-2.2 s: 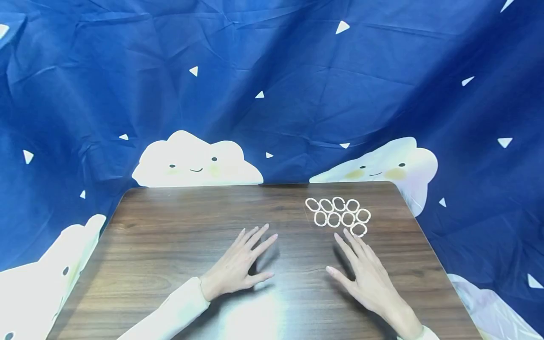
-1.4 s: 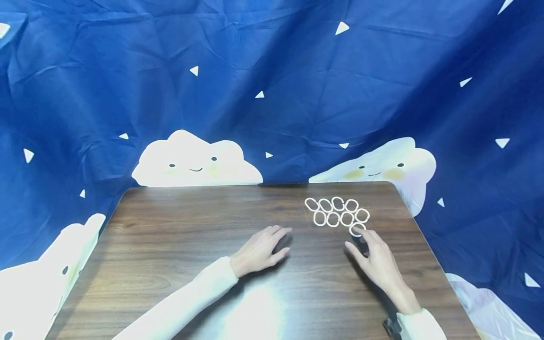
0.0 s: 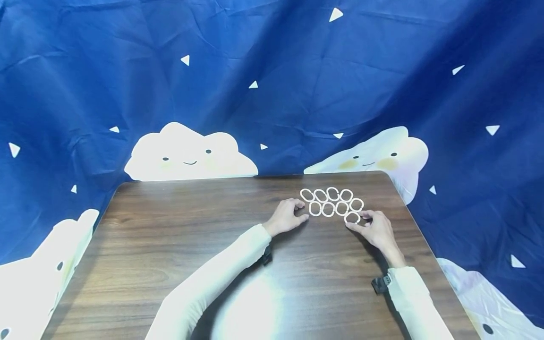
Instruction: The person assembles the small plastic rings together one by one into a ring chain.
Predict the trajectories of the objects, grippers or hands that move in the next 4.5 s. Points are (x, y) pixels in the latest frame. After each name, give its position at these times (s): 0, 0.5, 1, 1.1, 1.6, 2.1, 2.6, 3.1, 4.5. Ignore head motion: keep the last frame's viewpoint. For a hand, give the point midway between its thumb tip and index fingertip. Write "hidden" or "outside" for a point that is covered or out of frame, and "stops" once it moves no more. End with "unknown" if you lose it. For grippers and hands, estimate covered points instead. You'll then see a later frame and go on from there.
white plastic ring: (315, 209) (315, 208) (314, 208) (315, 208) (315, 208) (315, 209) (315, 210) (313, 214) (309, 220)
white plastic ring: (352, 218) (353, 218) (353, 217) (353, 218) (352, 218) (354, 219) (354, 219) (354, 223) (336, 222)
left hand: (313, 211) (320, 207) (321, 205) (322, 206) (323, 206) (323, 208) (322, 211) (321, 213) (313, 214)

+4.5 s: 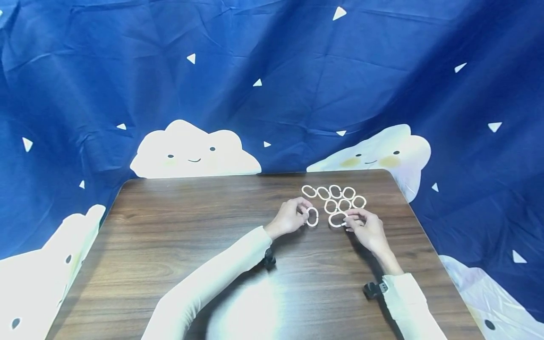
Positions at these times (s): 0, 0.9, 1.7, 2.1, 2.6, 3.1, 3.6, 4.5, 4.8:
white plastic ring: (312, 216) (312, 226) (312, 234) (310, 237) (306, 241) (303, 246) (301, 254) (295, 271) (295, 273)
white plastic ring: (338, 219) (327, 222) (322, 227) (318, 229) (311, 234) (308, 239) (303, 241) (297, 254) (297, 255)
left hand: (316, 211) (315, 220) (315, 229) (313, 232) (308, 237) (305, 241) (305, 246) (298, 261) (298, 264)
right hand: (351, 215) (340, 219) (334, 223) (330, 226) (322, 231) (318, 236) (314, 237) (306, 245) (305, 247)

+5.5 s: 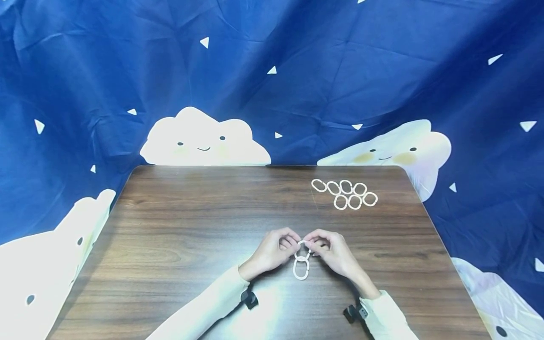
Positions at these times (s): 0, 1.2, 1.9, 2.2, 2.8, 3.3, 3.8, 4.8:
white plastic ring: (370, 199) (370, 199) (370, 199) (371, 199) (374, 202) (371, 209) (359, 217) (330, 227)
right hand: (310, 242) (356, 210) (376, 197) (376, 195) (376, 199) (382, 203) (371, 212) (340, 221)

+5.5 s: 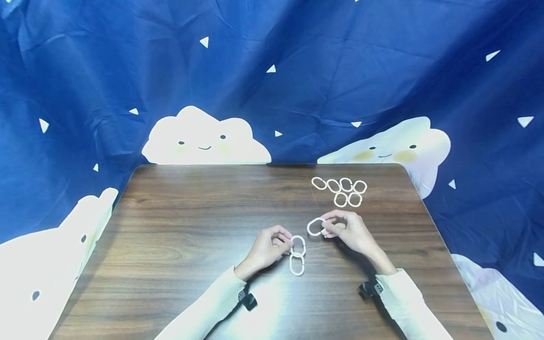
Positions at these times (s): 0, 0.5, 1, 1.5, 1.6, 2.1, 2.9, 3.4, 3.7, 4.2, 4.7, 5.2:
white plastic ring: (316, 227) (307, 234) (302, 237) (301, 238) (301, 238) (301, 239) (302, 240) (299, 237) stops
left hand: (299, 241) (298, 241) (298, 241) (298, 241) (297, 241) (297, 242) (297, 242) (299, 241) (299, 240) (298, 235) (301, 228) (300, 229)
right hand: (328, 222) (319, 229) (314, 232) (311, 234) (311, 234) (310, 235) (309, 237) (307, 234) (308, 227) stops

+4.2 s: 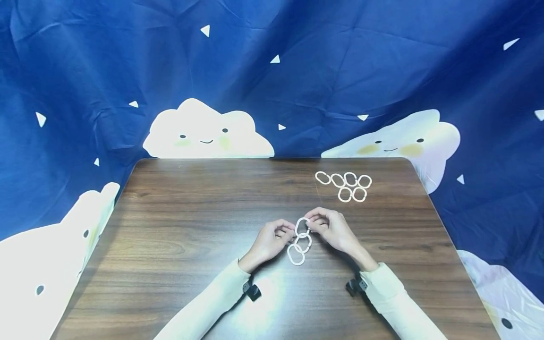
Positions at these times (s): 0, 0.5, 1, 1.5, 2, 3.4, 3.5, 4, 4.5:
white plastic ring: (360, 195) (360, 195) (360, 195) (360, 195) (360, 195) (359, 196) (359, 198) (357, 203) (348, 208)
right hand: (312, 221) (310, 221) (314, 222) (333, 212) (354, 197) (363, 193) (362, 195) (360, 198) (360, 200)

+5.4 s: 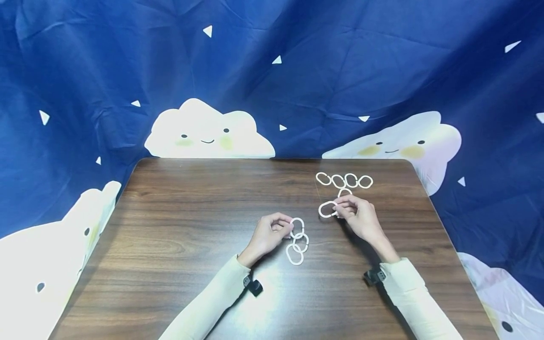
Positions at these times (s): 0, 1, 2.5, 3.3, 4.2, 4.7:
white plastic ring: (328, 209) (310, 217) (302, 217) stops
left hand: (298, 225) (300, 224) (302, 226) (302, 223) (303, 215) (301, 215)
right hand: (341, 204) (321, 212) (313, 212) (312, 209) (311, 209) (326, 201)

